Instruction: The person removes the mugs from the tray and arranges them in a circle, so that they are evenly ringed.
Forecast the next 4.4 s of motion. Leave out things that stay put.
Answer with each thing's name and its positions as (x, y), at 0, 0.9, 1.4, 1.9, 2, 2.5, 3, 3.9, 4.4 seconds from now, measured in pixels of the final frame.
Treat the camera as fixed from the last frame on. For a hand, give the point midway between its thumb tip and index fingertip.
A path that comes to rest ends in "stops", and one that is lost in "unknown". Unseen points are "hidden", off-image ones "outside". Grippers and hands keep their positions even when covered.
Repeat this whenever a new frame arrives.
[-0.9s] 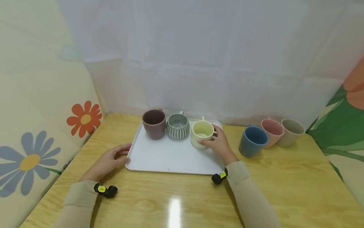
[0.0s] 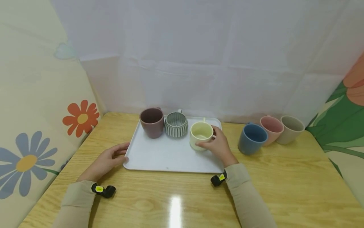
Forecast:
pale yellow mug: (201, 136) (208, 129) (212, 125) (228, 118) (231, 117) (246, 115) (259, 114) (302, 127) (309, 136)
right hand: (190, 134) (196, 127) (202, 123) (217, 117) (220, 116) (235, 113) (248, 111) (287, 123) (296, 132)

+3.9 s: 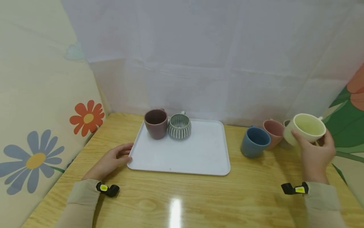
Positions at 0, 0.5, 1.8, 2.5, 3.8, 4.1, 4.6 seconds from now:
pale yellow mug: (305, 130) (313, 140) (308, 155) stops
right hand: (290, 126) (299, 136) (295, 151) (298, 151) (236, 127) (209, 128) (180, 128)

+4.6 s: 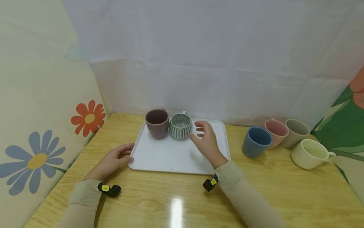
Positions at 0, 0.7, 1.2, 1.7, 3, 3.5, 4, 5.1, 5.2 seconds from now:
gray and white striped mug: (180, 127) (181, 127) (181, 127) (182, 129) (205, 137) (231, 133) (259, 136) (307, 159) (307, 162)
right hand: (181, 128) (173, 125) (171, 124) (172, 126) (196, 135) (222, 133) (251, 135) (297, 159) (297, 161)

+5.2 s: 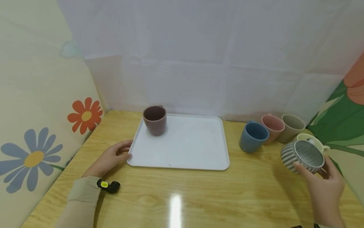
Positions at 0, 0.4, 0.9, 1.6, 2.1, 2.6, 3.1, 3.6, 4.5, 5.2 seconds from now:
gray and white striped mug: (303, 156) (310, 168) (313, 173) (310, 173) (298, 168) (296, 165) stops
right hand: (293, 156) (301, 165) (304, 171) (301, 171) (287, 173) (285, 174) (256, 158) (208, 146) (159, 128) (147, 121)

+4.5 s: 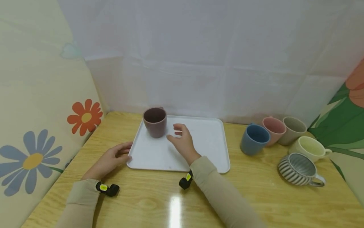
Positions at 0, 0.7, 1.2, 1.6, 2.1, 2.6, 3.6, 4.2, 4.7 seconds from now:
dark brown mug: (155, 122) (155, 122) (156, 122) (157, 124) (162, 132) (171, 140) (205, 150) (233, 155) (248, 162)
right hand: (160, 130) (147, 123) (147, 122) (149, 125) (154, 132) (163, 139) (197, 150) (226, 155) (241, 162)

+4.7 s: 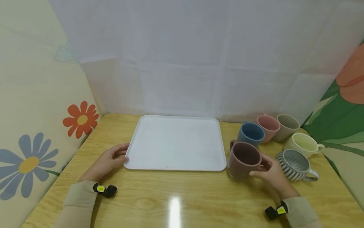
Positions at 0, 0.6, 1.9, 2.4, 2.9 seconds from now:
dark brown mug: (244, 160) (248, 164) (256, 161) (262, 161) (266, 158)
right hand: (237, 160) (241, 164) (247, 155) (251, 155) (256, 152)

